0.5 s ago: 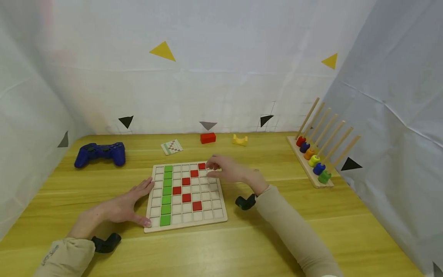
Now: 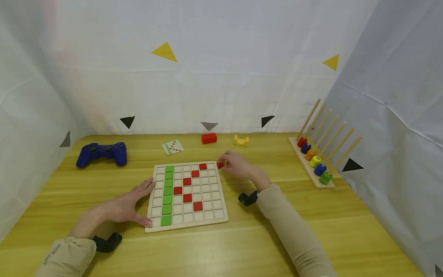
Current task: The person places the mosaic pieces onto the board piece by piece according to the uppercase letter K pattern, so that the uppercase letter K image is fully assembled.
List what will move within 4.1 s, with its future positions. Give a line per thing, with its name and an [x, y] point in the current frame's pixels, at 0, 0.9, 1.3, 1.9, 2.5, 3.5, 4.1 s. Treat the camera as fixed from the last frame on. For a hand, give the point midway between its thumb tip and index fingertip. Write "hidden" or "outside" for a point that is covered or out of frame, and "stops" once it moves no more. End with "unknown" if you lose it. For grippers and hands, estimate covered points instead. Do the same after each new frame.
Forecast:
red square mosaic tile: [220, 165] [221, 169] [222, 169] [216, 171] [212, 198] [209, 213] [208, 214]
right hand: [224, 166] [225, 170] [226, 170] [220, 175] [217, 202] [214, 216] [212, 216]

